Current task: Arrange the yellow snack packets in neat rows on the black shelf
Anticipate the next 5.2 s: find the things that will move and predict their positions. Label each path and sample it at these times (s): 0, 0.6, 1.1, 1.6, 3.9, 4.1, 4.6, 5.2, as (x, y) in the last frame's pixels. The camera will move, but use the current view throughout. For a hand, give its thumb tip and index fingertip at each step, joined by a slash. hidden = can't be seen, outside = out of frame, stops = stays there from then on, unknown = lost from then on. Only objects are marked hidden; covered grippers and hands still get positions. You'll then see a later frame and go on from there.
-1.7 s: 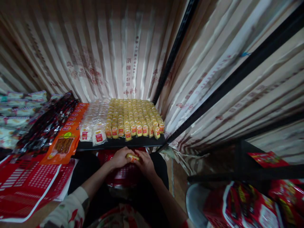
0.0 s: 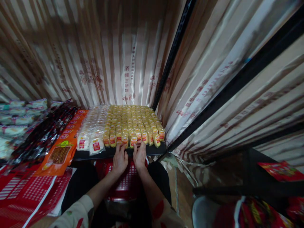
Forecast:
yellow snack packet with red label: hidden hidden hidden hidden hidden (120, 167) (117, 176) (116, 181)
right hand: (136, 144)/(136, 143) (136, 145)/(135, 142) (134, 145)/(135, 142) (134, 145)/(135, 141) (124, 176)/(119, 170) (125, 178)/(119, 171) (125, 174)/(123, 168) (119, 187)/(117, 181)

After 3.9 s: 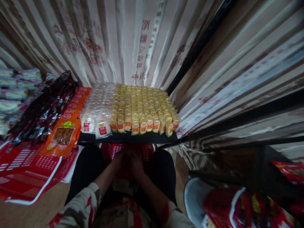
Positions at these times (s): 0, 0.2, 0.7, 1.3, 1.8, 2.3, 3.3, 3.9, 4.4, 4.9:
yellow snack packet with red label: hidden (127, 153) (126, 163) (125, 167) (130, 152) (127, 131) (123, 139) (121, 141) (115, 141) (120, 129)
yellow snack packet with red label: (128, 125) (128, 125) (128, 125) (128, 125) (128, 125) (128, 125) hidden (135, 115) (125, 134) (129, 127)
right hand: (130, 160)/(126, 154) (133, 163)/(126, 156) (134, 161)/(131, 155) (128, 173)/(125, 167) (132, 159)/(132, 151) (138, 146)/(135, 140) (128, 119)/(127, 119) (142, 118)/(142, 119) (129, 141)/(131, 143) (128, 138)/(130, 139)

